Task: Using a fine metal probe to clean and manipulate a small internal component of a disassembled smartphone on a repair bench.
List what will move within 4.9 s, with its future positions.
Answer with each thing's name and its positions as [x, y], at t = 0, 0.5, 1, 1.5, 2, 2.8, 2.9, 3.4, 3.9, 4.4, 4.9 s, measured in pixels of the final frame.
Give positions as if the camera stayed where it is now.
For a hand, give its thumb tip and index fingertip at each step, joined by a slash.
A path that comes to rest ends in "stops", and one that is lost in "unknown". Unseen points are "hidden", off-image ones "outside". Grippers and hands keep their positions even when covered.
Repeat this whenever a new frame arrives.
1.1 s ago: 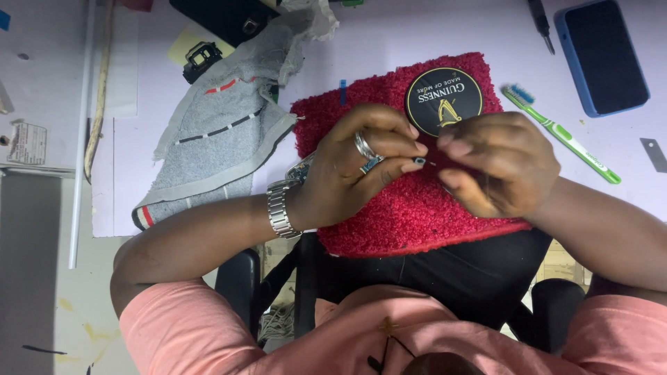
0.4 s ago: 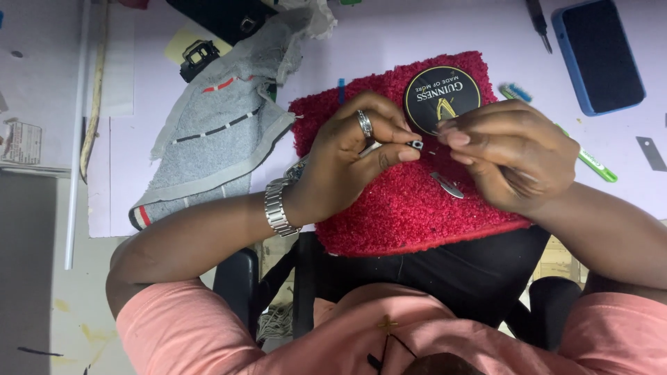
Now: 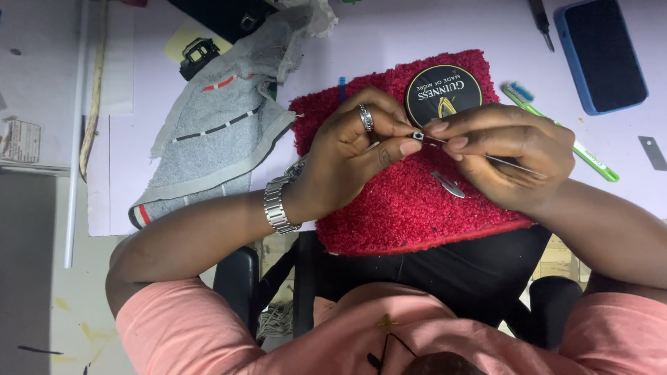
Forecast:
small black phone component: [416, 135] [415, 134] [416, 135] [417, 141] [415, 135] [412, 150] [411, 148] [409, 137] [411, 139] [414, 144] [415, 146]
thin metal probe: [486, 157] [485, 163] [462, 161] [458, 170] [465, 171] [478, 173] [468, 166] [463, 159] [457, 154] [451, 163] [451, 164]
right hand: [450, 148]/[458, 146] [464, 141]/[449, 140] [425, 130]/[428, 129] [426, 137]/[439, 139] [457, 120]/[462, 124] [462, 156]/[457, 159] [468, 151]/[464, 157] [461, 158]/[474, 170] [449, 154]/[471, 163] [450, 164]/[465, 180] [465, 173]/[450, 155]

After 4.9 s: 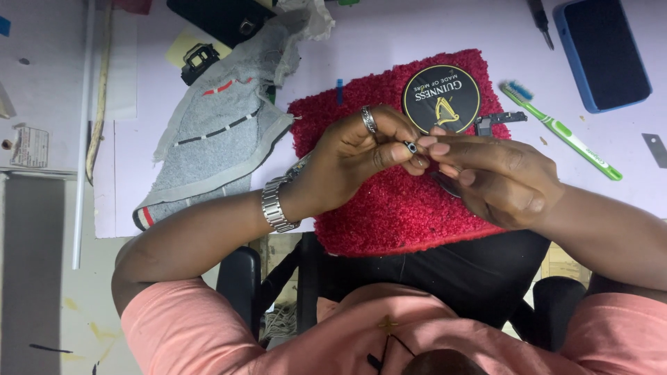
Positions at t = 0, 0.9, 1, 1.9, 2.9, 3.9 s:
thin metal probe: [448, 165] [447, 167] [448, 167] [462, 155] [476, 159] [466, 157]
left hand: [407, 153]/[414, 145] [406, 148]/[410, 139] [401, 145]/[413, 141] [392, 145]/[411, 142] [392, 159]/[417, 147] [394, 150]/[414, 138]
right hand: [463, 173]/[448, 155] [448, 166]/[457, 176] [445, 162]/[458, 173] [462, 153]/[478, 152] [475, 162]/[478, 157] [461, 162]/[472, 163]

